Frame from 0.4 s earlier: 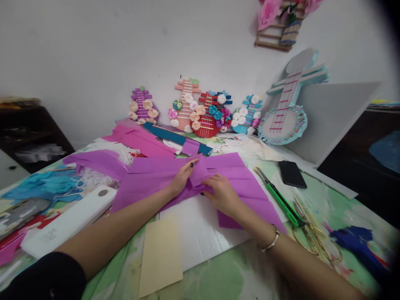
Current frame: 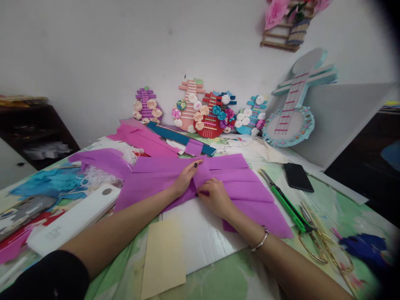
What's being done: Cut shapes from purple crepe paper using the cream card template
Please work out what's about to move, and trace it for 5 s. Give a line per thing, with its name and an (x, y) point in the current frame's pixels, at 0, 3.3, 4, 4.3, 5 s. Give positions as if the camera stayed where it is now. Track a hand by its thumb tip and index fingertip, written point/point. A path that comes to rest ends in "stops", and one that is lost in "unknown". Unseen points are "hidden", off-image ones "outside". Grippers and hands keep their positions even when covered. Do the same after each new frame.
cream card template: (164, 256) (164, 256) (164, 256) (162, 275) (213, 225)
large purple crepe paper sheet: (186, 185) (177, 187) (169, 187) stops
small purple crepe paper rectangle: (202, 174) (192, 147) stops
left hand: (198, 162)/(204, 160) (146, 154)/(142, 151) (175, 242)/(173, 228) (160, 287)/(178, 237) (206, 201)/(210, 198)

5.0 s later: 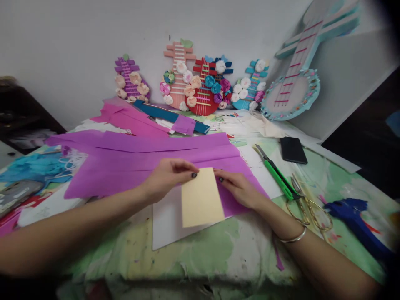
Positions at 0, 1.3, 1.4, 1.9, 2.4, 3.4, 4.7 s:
cream card template: (202, 198) (222, 192) (222, 193) stops
left hand: (194, 176)/(198, 173) (198, 175)/(207, 177) stops
right hand: (221, 179)/(208, 172) (225, 185)/(220, 168) (225, 186)/(220, 169) (224, 188)/(220, 172) (224, 187)/(219, 170) (224, 188)/(220, 173) (225, 189)/(220, 174)

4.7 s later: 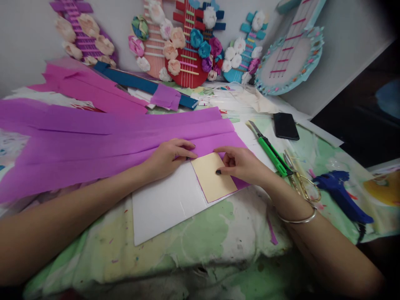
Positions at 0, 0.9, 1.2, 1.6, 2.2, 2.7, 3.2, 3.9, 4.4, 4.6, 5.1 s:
green utility knife: (270, 152) (270, 152) (270, 152) (270, 152) (270, 152) (270, 152) (257, 124) (277, 138) (271, 142) (265, 141) (260, 143)
left hand: (189, 155)/(198, 157) (189, 155)/(198, 157) (188, 156)/(203, 157) (192, 161)/(204, 166) (194, 162)/(205, 166) (200, 169)/(207, 169) (227, 196)/(219, 170) (216, 178)/(220, 170) (221, 186)/(226, 169) stops
right hand: (218, 170)/(212, 154) (218, 170)/(213, 153) (218, 170)/(213, 154) (219, 170)/(214, 154) (219, 170)/(213, 154) (219, 170)/(213, 155) (248, 141)/(246, 136) (266, 126)/(279, 124) (267, 126)/(266, 127) (261, 136)/(264, 128) (258, 148)/(258, 127)

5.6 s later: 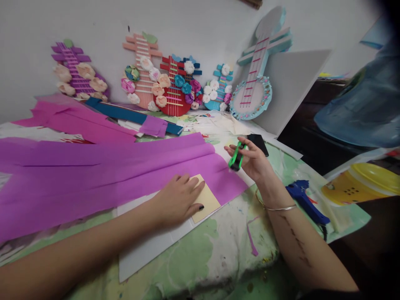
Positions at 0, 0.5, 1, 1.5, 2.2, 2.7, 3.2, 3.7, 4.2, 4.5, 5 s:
green utility knife: (237, 157) (256, 158) (233, 172) (239, 165) (233, 173) (231, 172) (233, 172) (231, 176) stops
left hand: (202, 205)/(206, 186) (202, 203)/(204, 184) (202, 203)/(205, 184) (202, 203)/(205, 185) (202, 204)/(205, 184) (194, 190)/(204, 188) (193, 191)/(205, 186) (188, 193)/(203, 186) (191, 194)/(205, 186) stops
right hand: (240, 149)/(239, 139) (235, 145)/(228, 149) (210, 163)/(210, 158) (215, 162)/(211, 158) (210, 171)/(204, 166) (208, 170)/(204, 166) (209, 172)/(205, 168) (208, 174)/(203, 170) stops

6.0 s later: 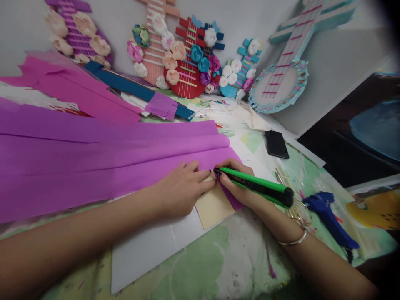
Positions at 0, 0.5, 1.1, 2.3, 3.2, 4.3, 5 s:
green utility knife: (256, 185) (256, 186) (258, 187) (263, 187) (264, 193) (263, 196) (263, 200)
right hand: (221, 175)/(217, 168) (221, 176)/(218, 170) (222, 176)/(218, 171) (224, 179)/(221, 176) (226, 183)/(221, 179) stops

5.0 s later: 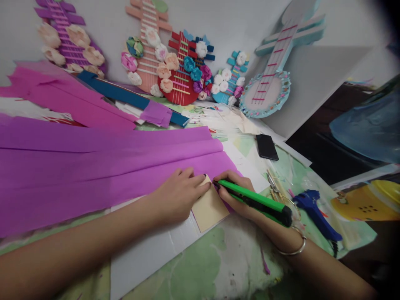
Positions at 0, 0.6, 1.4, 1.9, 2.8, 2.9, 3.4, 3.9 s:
green utility knife: (254, 200) (258, 211) (259, 213) (260, 214) (266, 223) (267, 224) (269, 227) (272, 232)
left hand: (190, 196)/(209, 187) (189, 196)/(209, 187) (188, 197)/(211, 189) (188, 198)/(213, 189) (209, 213)/(213, 193) stops
right hand: (220, 187)/(215, 183) (225, 192)/(220, 189) (226, 198)/(217, 196) (228, 195)/(221, 191) (232, 201)/(224, 198) (233, 203)/(225, 198) (235, 206)/(225, 202) (235, 208)/(226, 203)

